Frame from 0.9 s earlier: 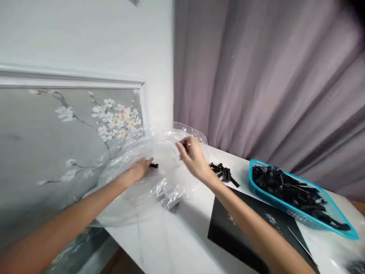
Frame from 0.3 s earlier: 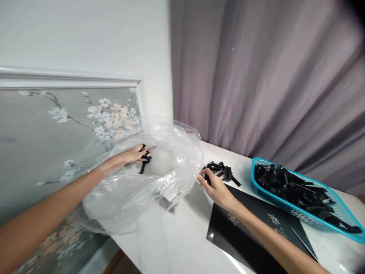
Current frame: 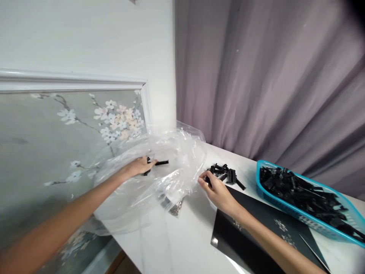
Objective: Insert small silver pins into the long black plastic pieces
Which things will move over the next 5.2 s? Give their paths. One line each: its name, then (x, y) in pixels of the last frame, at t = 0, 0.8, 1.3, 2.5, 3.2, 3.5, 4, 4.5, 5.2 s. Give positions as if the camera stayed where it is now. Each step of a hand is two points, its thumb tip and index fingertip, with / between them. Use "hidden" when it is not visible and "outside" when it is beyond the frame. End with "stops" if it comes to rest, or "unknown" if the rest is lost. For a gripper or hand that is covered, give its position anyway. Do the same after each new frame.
large clear plastic bag: (145, 177) (147, 170) (139, 167) (193, 145) stops
handful of long black plastic pieces: (154, 158) (166, 155) hidden (217, 170) (214, 175) (211, 169) stops
long black plastic piece: (208, 181) (196, 170) (178, 153) (246, 183) (290, 223) (275, 219) (278, 213) (284, 220) (297, 229)
thin metal tool: (314, 253) (314, 253) (314, 253) (314, 253) (314, 253) (314, 253) (314, 253) (314, 233) (331, 240)
right hand: (199, 178)/(200, 181) (185, 172)/(189, 171) (171, 148)/(173, 153) (245, 186)/(241, 170) (292, 226)/(284, 220) (288, 226)/(276, 218) (286, 223)/(285, 220) (317, 237)/(322, 231) (329, 233)/(324, 238)

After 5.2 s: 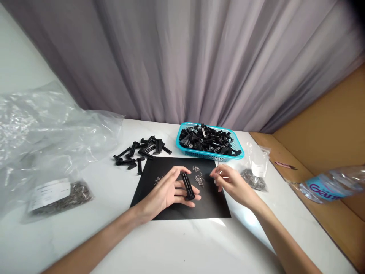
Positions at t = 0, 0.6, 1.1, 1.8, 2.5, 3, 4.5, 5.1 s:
long black plastic piece: (188, 185) (180, 185) (188, 191) (190, 192) (191, 193) (192, 195) (192, 195) (191, 191)
thin metal tool: (217, 177) (208, 183) (212, 178) (218, 174) (208, 184) (212, 181) (205, 199) (208, 198)
left hand: (181, 170)/(190, 174) (177, 170)/(189, 190) (193, 204)/(193, 186) (193, 206)/(194, 179) (191, 206)/(193, 178) (192, 211)/(196, 180) (191, 207)/(197, 179) (190, 203)/(192, 176)
right hand: (214, 174)/(213, 178) (208, 174)/(211, 181) (210, 171)/(212, 176) (214, 173)/(212, 175) (203, 186)/(200, 185) (206, 183)/(206, 184) (197, 201)/(198, 208) (197, 205)/(196, 202)

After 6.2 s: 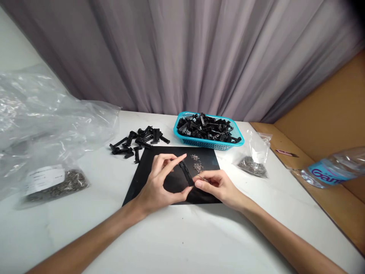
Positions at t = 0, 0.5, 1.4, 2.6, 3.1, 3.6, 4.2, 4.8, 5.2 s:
long black plastic piece: (186, 174) (185, 172) (159, 146) (179, 166) (181, 169) (182, 172) (185, 173) (190, 180) (190, 181)
left hand: (187, 183)/(188, 156) (185, 182)/(186, 156) (167, 154)/(156, 134) (179, 179)/(183, 153) (179, 180)/(184, 156) (181, 182)/(187, 158) (187, 189)/(187, 159) (191, 196)/(191, 166) (192, 194)/(191, 167)
right hand: (196, 183)/(193, 187) (200, 172)/(193, 175) (177, 171)/(170, 160) (185, 175)/(185, 176) (185, 181)/(183, 183) (187, 182)/(186, 186) (195, 167)/(194, 170) (196, 167)/(192, 167) (196, 170)/(189, 169)

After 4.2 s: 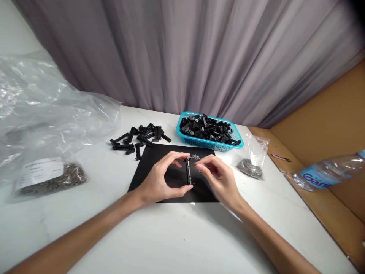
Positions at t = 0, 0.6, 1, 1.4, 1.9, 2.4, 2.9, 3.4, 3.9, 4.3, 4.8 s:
long black plastic piece: (189, 171) (193, 178) (193, 178) (192, 176) (193, 177) (192, 182) (192, 181) (191, 181) (192, 182) (192, 181) (173, 145)
thin metal tool: hidden hidden hidden hidden hidden hidden (210, 165) (200, 168) (200, 170) (206, 163) hidden
left hand: (189, 186)/(191, 157) (194, 193)/(194, 164) (194, 192)/(194, 165) (193, 190)/(194, 163) (194, 192)/(195, 165) (192, 194)/(195, 171) (192, 196)/(194, 172) (194, 195)/(194, 171) (194, 196)/(193, 171) (192, 194)/(194, 171) (180, 155)/(172, 139)
right hand: (199, 166)/(198, 168) (200, 165)/(196, 166) (200, 169)/(193, 167) (199, 165)/(192, 163) (198, 164)/(196, 164) (194, 168)/(198, 171) (212, 153)/(206, 163) (201, 163)/(199, 167) (201, 164)/(198, 170) (210, 155)/(204, 164) (204, 163)/(198, 158)

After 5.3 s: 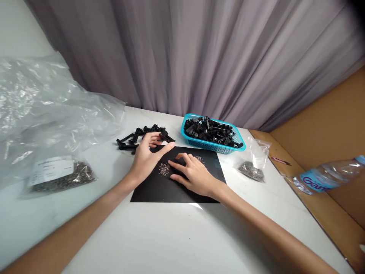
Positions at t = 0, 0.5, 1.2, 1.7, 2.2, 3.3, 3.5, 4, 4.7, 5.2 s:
long black plastic piece: (168, 139) (167, 140) (169, 141) (179, 153) (190, 165) (191, 171) (192, 174) (191, 168) (190, 167) (188, 172)
left hand: (173, 143)/(163, 134) (174, 145)/(163, 135) (176, 148)/(166, 136) (183, 163)/(179, 144) (187, 176)/(195, 153) (188, 181)/(196, 159) (188, 183)/(197, 162) (191, 180)/(193, 158) (191, 178)/(192, 157) (188, 181)/(190, 162)
right hand: (173, 176)/(168, 161) (176, 172)/(168, 161) (177, 168)/(168, 163) (195, 169)/(187, 168) (199, 173)/(196, 173) (194, 182)/(194, 184) (193, 185)/(195, 185) (209, 164)/(201, 171) (206, 167)/(199, 174) (203, 173)/(194, 181)

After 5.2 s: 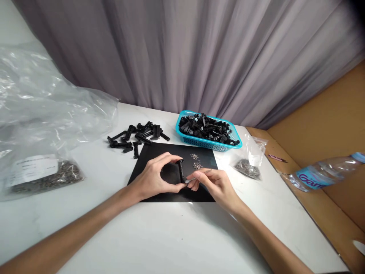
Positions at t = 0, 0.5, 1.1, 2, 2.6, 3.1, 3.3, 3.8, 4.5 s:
thin metal tool: (193, 180) (202, 170) (193, 174) hidden hidden hidden hidden hidden hidden
long black plastic piece: hidden hidden hidden hidden hidden (140, 138) (144, 140) (165, 142) (177, 159)
left hand: (181, 181)/(183, 160) (184, 182)/(185, 160) (183, 183)/(186, 160) (136, 138)/(133, 140) (132, 142)/(126, 144) (135, 142)/(133, 140) (149, 144)/(146, 138) (166, 143)/(167, 147) (180, 163)/(182, 150)
right hand: (195, 172)/(186, 180) (208, 159)/(198, 173) (185, 179)/(188, 183) (199, 158)/(198, 166) (181, 178)/(181, 182) (184, 177)/(177, 181) (177, 174)/(172, 166) (177, 168)/(172, 171) (192, 174)/(184, 171)

